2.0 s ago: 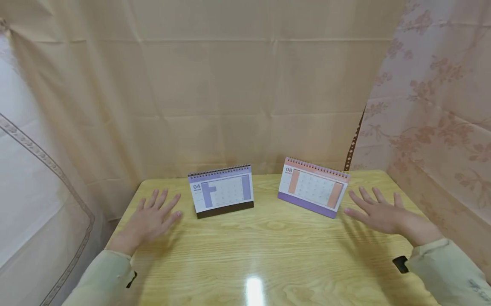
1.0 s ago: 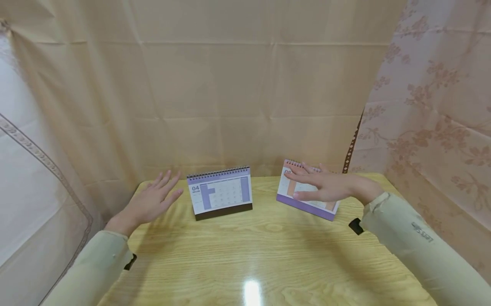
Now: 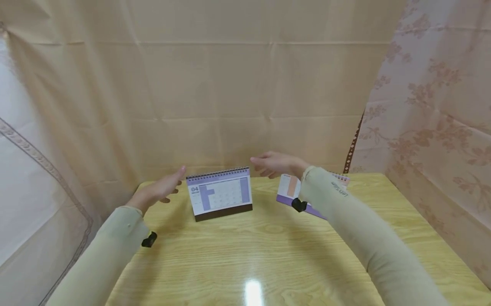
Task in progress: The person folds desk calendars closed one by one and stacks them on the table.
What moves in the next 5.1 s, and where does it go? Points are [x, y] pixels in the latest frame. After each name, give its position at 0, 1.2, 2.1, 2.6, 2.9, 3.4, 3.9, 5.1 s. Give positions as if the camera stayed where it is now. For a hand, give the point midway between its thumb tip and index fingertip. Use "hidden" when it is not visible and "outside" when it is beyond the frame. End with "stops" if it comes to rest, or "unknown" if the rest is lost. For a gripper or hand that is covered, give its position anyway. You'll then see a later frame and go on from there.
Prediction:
left hand: [187, 170] [197, 178] [197, 178] [196, 180] [196, 179] stops
right hand: [253, 162] [244, 169] stops

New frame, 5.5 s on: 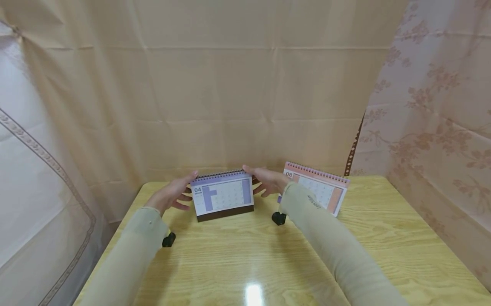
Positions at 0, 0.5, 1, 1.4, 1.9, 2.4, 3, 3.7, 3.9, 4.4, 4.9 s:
left hand: [199, 177] [199, 177] [200, 176] [199, 173] [197, 169] stops

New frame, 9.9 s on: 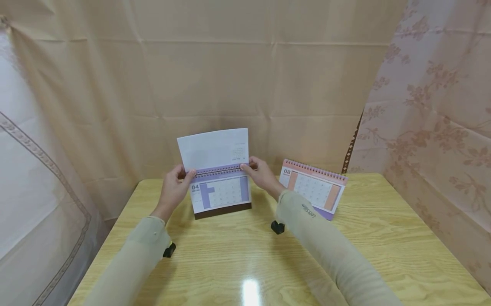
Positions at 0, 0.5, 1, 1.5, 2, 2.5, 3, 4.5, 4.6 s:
left hand: [194, 173] [194, 173] [194, 173] [194, 173] [194, 173] [192, 170] [187, 168] [184, 174] [183, 175]

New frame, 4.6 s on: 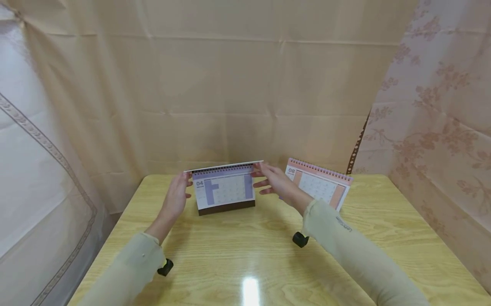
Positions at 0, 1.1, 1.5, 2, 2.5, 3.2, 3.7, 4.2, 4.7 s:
left hand: [189, 171] [193, 180] [192, 182] [193, 186] [194, 189] [199, 195] [201, 204] [200, 208] [200, 209]
right hand: [257, 164] [260, 169] [258, 171] [258, 175] [257, 178] [255, 181] [255, 181] [256, 184] [256, 186]

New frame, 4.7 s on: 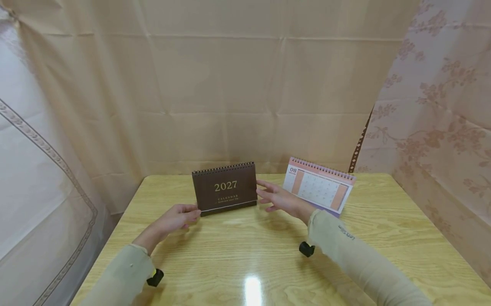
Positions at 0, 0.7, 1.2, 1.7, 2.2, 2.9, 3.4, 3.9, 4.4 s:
brown desk calendar with purple and white pages: [226, 189] [226, 189] [226, 188] [225, 188] [225, 189] [225, 188] [226, 188] [228, 184] [241, 186]
left hand: [201, 210] [198, 196] [203, 195] [202, 198] [203, 198] [203, 198] [204, 197] [203, 192] [214, 191]
right hand: [257, 186] [254, 184] [251, 180] [251, 183] [251, 183] [250, 184] [251, 183] [255, 181] [272, 184]

